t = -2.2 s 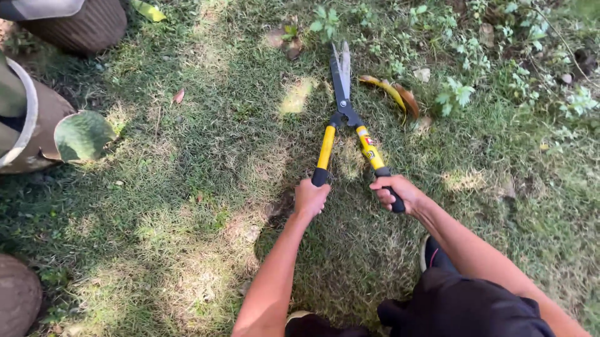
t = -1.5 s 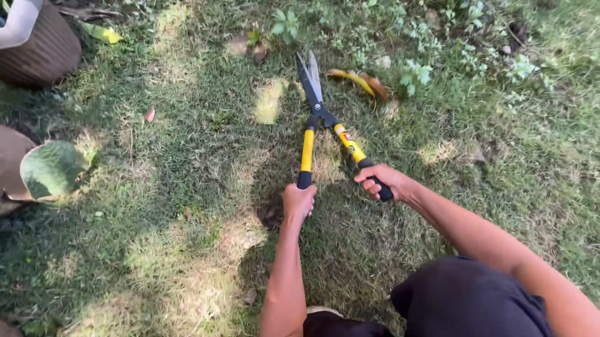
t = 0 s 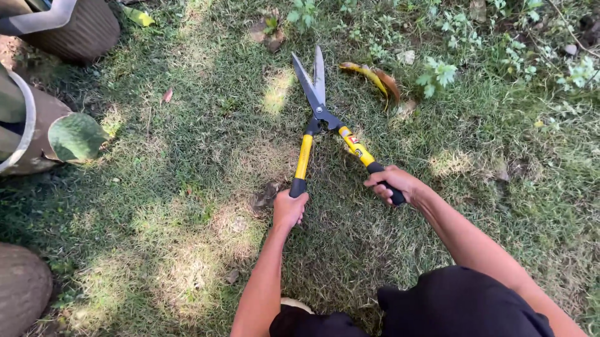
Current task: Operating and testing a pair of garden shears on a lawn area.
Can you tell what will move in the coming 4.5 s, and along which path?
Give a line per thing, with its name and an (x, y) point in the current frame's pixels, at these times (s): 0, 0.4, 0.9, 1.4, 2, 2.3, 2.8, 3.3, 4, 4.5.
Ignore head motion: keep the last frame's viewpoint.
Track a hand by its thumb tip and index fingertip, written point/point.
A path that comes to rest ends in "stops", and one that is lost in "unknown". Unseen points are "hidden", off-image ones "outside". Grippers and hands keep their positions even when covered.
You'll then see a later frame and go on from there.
yellow-handled garden shears: (321, 116) (317, 117) (322, 127) (317, 122) (365, 117) (346, 130) (349, 132) (347, 142) (347, 131) (324, 162)
long yellow-brown leaf: (376, 79) (376, 79) (376, 79) (376, 79) (393, 72) (388, 76) stops
left hand: (307, 195)/(304, 202) (299, 195)/(296, 201) (303, 209)/(300, 212) (310, 203)/(307, 211) (337, 195)/(335, 198) (333, 214)/(330, 218) (327, 213)/(323, 220) (322, 219)/(319, 225) (341, 213)/(337, 220) (310, 248)/(308, 254)
right hand: (367, 183)/(376, 181) (372, 183)/(380, 181) (371, 198)/(376, 194) (368, 189)/(374, 185) (399, 198)/(402, 196) (394, 210)/(397, 207) (394, 210)/(401, 208) (400, 215)/(404, 212) (371, 214)/(375, 214) (391, 229)/(394, 223)

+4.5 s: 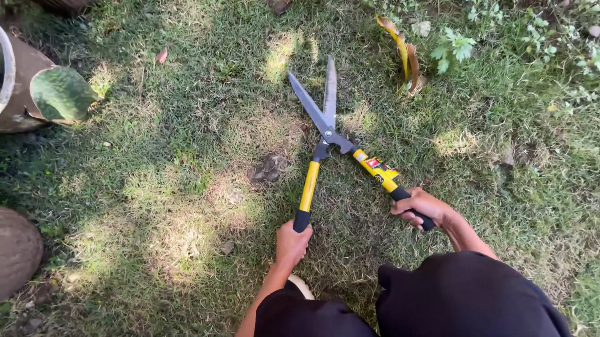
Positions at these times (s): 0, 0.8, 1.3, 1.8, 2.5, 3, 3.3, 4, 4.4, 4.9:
yellow-handled garden shears: (330, 139) (321, 127) (302, 122) (307, 109) (325, 98) (350, 72) (364, 64) (370, 61) (348, 75) (348, 44)
left hand: (310, 225)/(307, 231) (309, 215)/(306, 221) (291, 208)/(288, 215) (306, 199)/(302, 204) (294, 181)/(290, 185) (321, 158)/(315, 166) (336, 151)/(331, 157) (345, 153)/(338, 158) (327, 170)/(320, 179) (316, 136)/(308, 145)
right hand: (394, 211)/(397, 206) (382, 203)/(384, 198) (357, 191)/(366, 188) (358, 183)/(362, 178) (387, 175)/(392, 174) (398, 146)/(408, 147) (413, 135)/(420, 135) (417, 133)/(424, 131) (399, 144)/(406, 143) (392, 118)/(397, 119)

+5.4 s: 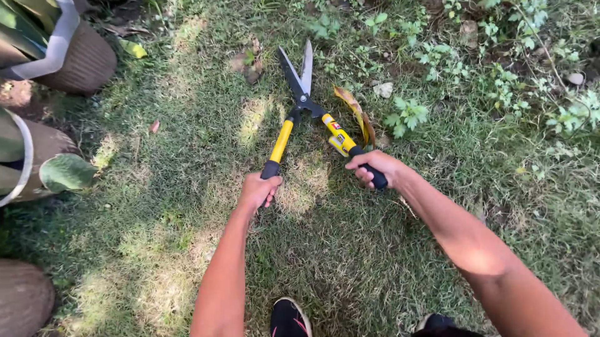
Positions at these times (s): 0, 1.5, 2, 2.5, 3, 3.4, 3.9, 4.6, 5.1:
yellow-handled garden shears: (304, 104) (289, 86) (288, 104) (286, 105) (290, 100) (287, 113) (295, 112) (291, 98) (288, 89)
left hand: (281, 180)/(275, 188) (272, 155)/(268, 159) (259, 181)/(255, 185) (273, 181)/(271, 186) (273, 179)/(269, 185) (256, 195)/(256, 194) (262, 186)/(258, 190) (272, 176)/(268, 182) (260, 158)/(256, 164)
right hand: (349, 166)/(356, 165) (318, 150)/(323, 148) (347, 165)/(354, 165) (325, 171)/(331, 171) (325, 171)/(327, 174) (332, 189)/(340, 189) (333, 185)/(340, 185) (326, 170)/(334, 172) (327, 150)/(333, 154)

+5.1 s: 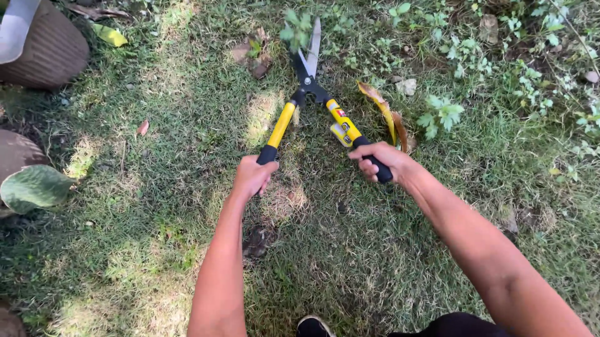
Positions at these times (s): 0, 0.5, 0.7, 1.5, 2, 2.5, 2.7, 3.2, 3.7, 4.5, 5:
yellow-handled garden shears: (308, 87) (316, 88) (313, 97) (309, 119) (308, 122) (308, 122) (307, 122) (305, 122) (304, 119) (304, 147) (306, 148)
left hand: (276, 165)/(271, 172) (305, 162)/(302, 169) (292, 184)/(290, 189) (310, 203)/(304, 213) (302, 207)/(298, 214) (302, 208)/(299, 217) (302, 207)/(299, 216) (303, 205)/(300, 213) (311, 200)/(309, 209) (300, 236)/(296, 247) (320, 236)/(317, 247)
right hand: (353, 155)/(359, 159) (341, 154)/(348, 157) (360, 171)/(370, 173) (352, 193)/(358, 193) (355, 201)/(361, 199) (355, 199)/(364, 202) (356, 199)/(364, 201) (355, 193)/(364, 195) (350, 193)/(357, 193) (366, 219)/(373, 217) (348, 230)/(355, 226)

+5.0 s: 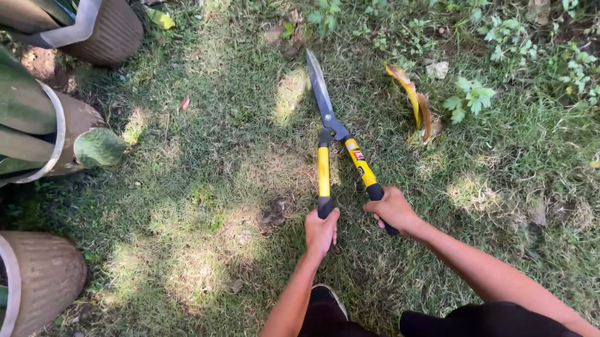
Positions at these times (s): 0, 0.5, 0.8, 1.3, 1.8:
left hand: (337, 209)/(333, 219) (316, 210)/(311, 216) (316, 214)/(312, 220) (321, 205)/(316, 211) (328, 203)/(325, 212)
right hand: (365, 204)/(372, 202) (377, 202)/(384, 198) (376, 202)/(382, 199) (373, 190)/(379, 187) (381, 187)/(389, 188)

